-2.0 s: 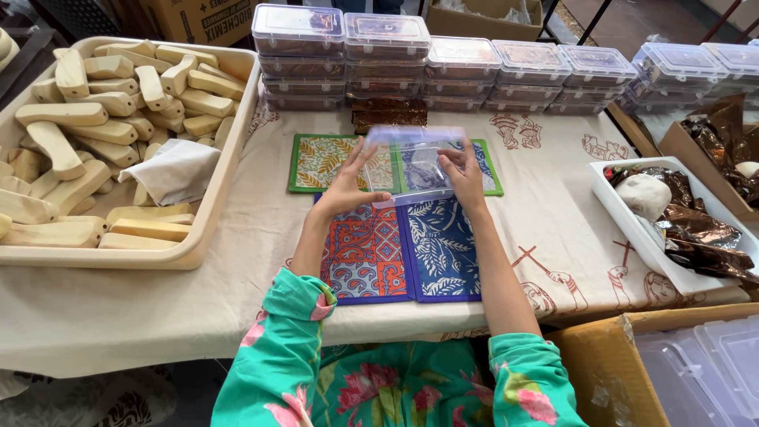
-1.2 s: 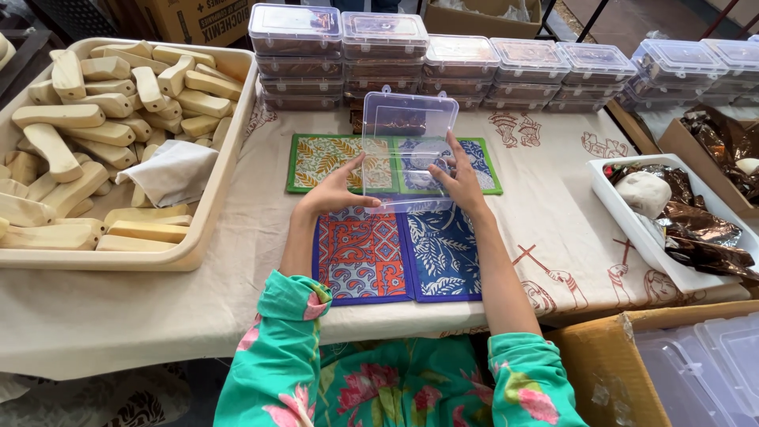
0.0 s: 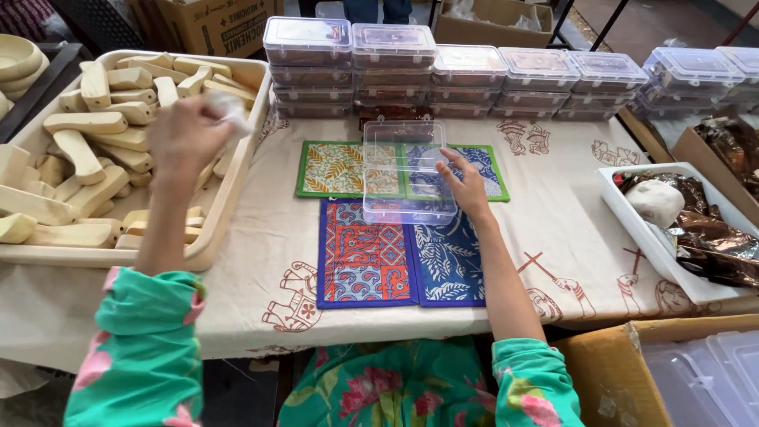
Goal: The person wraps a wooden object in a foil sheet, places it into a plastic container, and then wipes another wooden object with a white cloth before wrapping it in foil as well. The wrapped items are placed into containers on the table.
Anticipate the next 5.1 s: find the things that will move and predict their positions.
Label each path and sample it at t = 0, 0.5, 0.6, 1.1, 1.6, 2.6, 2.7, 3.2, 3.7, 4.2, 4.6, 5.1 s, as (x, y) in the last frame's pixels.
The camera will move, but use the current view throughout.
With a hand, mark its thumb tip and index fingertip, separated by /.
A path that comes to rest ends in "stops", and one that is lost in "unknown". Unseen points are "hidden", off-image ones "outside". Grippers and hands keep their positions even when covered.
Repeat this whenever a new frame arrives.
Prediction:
white cloth: (225, 113) (417, 189) (416, 188) (400, 192) (395, 211) (443, 208) (438, 214) (386, 205) (435, 216) (386, 209) (427, 198) (391, 213)
left hand: (231, 130)/(218, 126) (387, 163)/(380, 161) (377, 166)/(371, 162) (384, 171)/(378, 163) (370, 171)/(379, 159) stops
right hand: (436, 165)/(441, 148) (462, 151)/(462, 146) (460, 152)/(462, 144) (400, 196)/(398, 185) (407, 208)/(393, 205) (433, 193)/(432, 191) (433, 204)/(429, 202) (388, 197)/(378, 195) (432, 205)/(426, 204) (387, 198)/(375, 194) (424, 189)/(422, 188) (391, 207)/(383, 204)

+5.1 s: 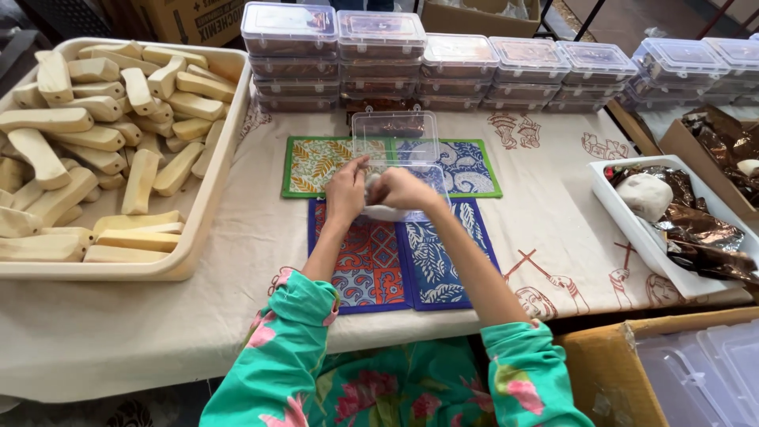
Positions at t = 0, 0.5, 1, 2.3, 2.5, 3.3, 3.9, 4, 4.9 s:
clear plastic container with hinged lid: (400, 181) (403, 183) (396, 174) (401, 166) (401, 165) (401, 162) (400, 173) stops
white cloth: (382, 209) (460, 149) (551, 170) stops
copper foil-wrapped piece: (385, 123) (385, 123) (385, 123) (371, 99) (332, 88) (405, 154) (406, 180) (405, 180) (414, 177)
left hand: (359, 169)/(366, 156) (363, 167)/(370, 157) (356, 157)/(338, 141) (353, 124)/(340, 93) (327, 117)/(294, 97) (391, 176)/(377, 145) (384, 204)/(390, 168) (385, 204)/(393, 164) (349, 114)/(348, 107)
right hand: (382, 204)/(373, 200) (504, 135)/(500, 125) (427, 163)/(424, 143) (438, 152)/(435, 131) (436, 152)/(434, 133) (419, 177)/(422, 142) (420, 208)/(412, 175) (420, 208)/(411, 174) (432, 161)/(429, 137)

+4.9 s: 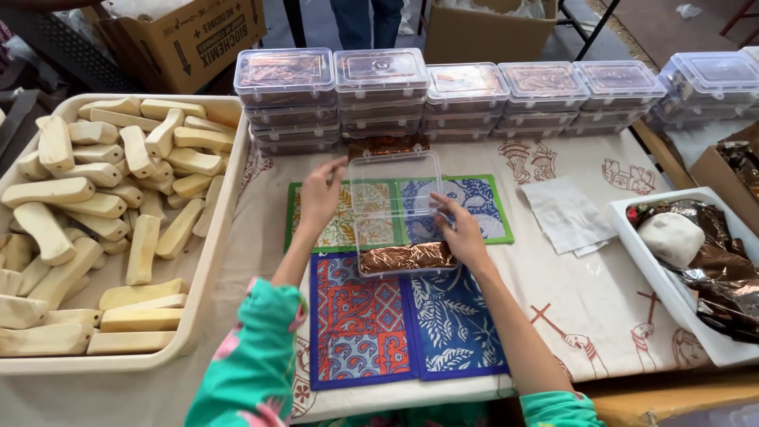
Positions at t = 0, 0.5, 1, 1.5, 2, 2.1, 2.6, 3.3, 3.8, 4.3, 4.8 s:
copper foil-wrapped piece: (388, 147) (391, 145) (364, 149) (432, 189) (444, 192) (446, 193) (451, 191) (403, 226) stops
left hand: (346, 173)/(346, 163) (382, 167)/(376, 141) (359, 170)/(342, 141) (407, 192)/(388, 175) (425, 203)/(412, 184) (426, 202)/(414, 185) (434, 206)/(433, 189) (365, 164)/(367, 158) (401, 246)/(396, 221) (392, 233)/(376, 224) (372, 219)/(372, 220)
right hand: (435, 218)/(432, 193) (443, 209)/(446, 180) (443, 211)/(448, 181) (448, 214)/(458, 178) (461, 200)/(453, 190) (465, 201)/(455, 190) (468, 194)/(462, 191) (413, 219)/(411, 212) (412, 214)/(409, 204) (424, 221)/(421, 216) (435, 221)/(428, 214)

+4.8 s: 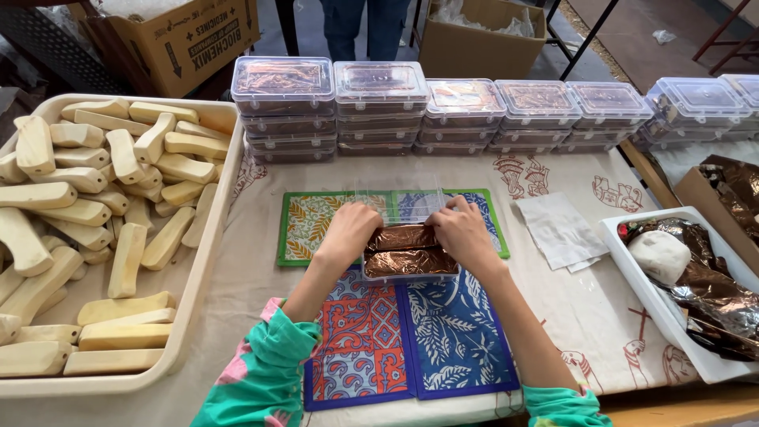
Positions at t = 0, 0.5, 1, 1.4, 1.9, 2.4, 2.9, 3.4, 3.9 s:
left hand: (371, 227)/(370, 228) (364, 217)/(371, 204) (361, 217)/(373, 192) (362, 206)/(340, 178) (354, 177)/(366, 197) (390, 236)/(384, 209) (391, 255)/(395, 221) (390, 293)/(387, 220) (388, 290)/(388, 220)
right hand: (435, 230)/(429, 222) (439, 230)/(435, 219) (438, 226)/(439, 220) (441, 213)/(451, 185) (454, 209)/(443, 202) (436, 225)/(435, 222) (423, 242)/(403, 217) (432, 296)/(402, 219) (437, 295)/(400, 220)

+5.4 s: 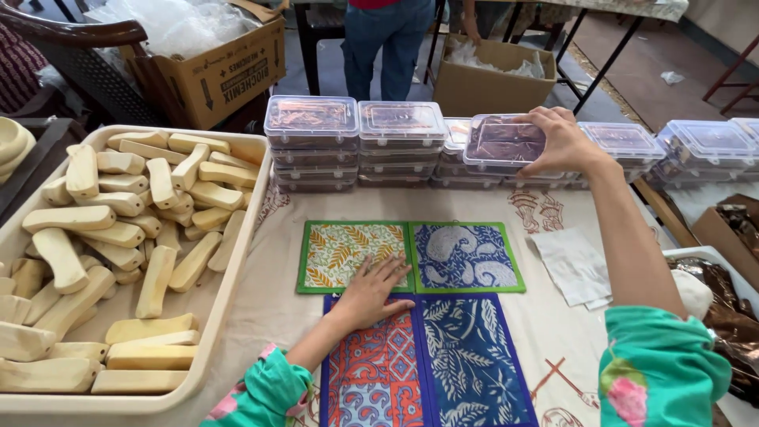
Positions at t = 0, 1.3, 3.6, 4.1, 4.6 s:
clear plastic container with hinged lid: (508, 145) (469, 122) (545, 225) stops
copper foil-wrapped piece: (506, 153) hidden (537, 253) hidden hidden
copper foil-wrapped piece: (509, 133) hidden (531, 225) hidden hidden
right hand: (523, 178)/(515, 119) (474, 170)/(491, 110) unknown

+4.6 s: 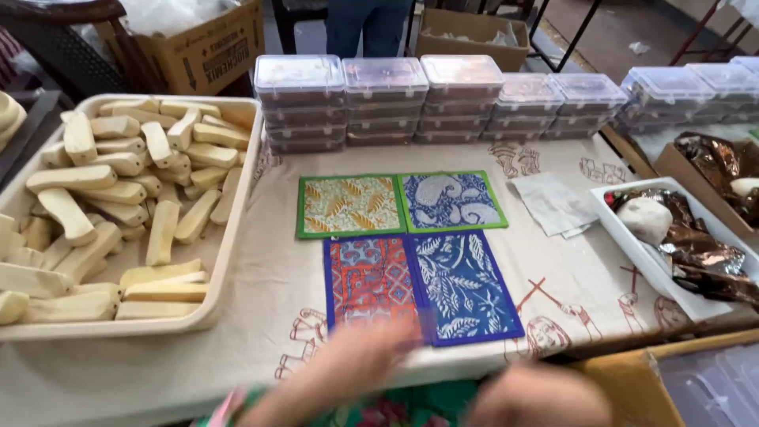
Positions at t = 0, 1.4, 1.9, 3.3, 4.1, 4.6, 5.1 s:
white cloth: (553, 204) (383, 248) (389, 214) (394, 214) (413, 243) (417, 251) (426, 213)
pale wooden handle: (183, 128) hidden (163, 128) (398, 229) (400, 215) (389, 216) (435, 240)
left hand: (417, 340)/(420, 300) outside (190, 129)/(164, 106) (387, 227)/(385, 212) (408, 253)/(378, 201) (390, 228)/(373, 188) (425, 272)/(431, 240)
right hand: (497, 360)/(494, 360) (371, 243)/(374, 218) (372, 231)/(377, 208) (402, 199)/(388, 199) (402, 205)/(405, 184) (401, 211)/(391, 201) (445, 186)/(432, 190)

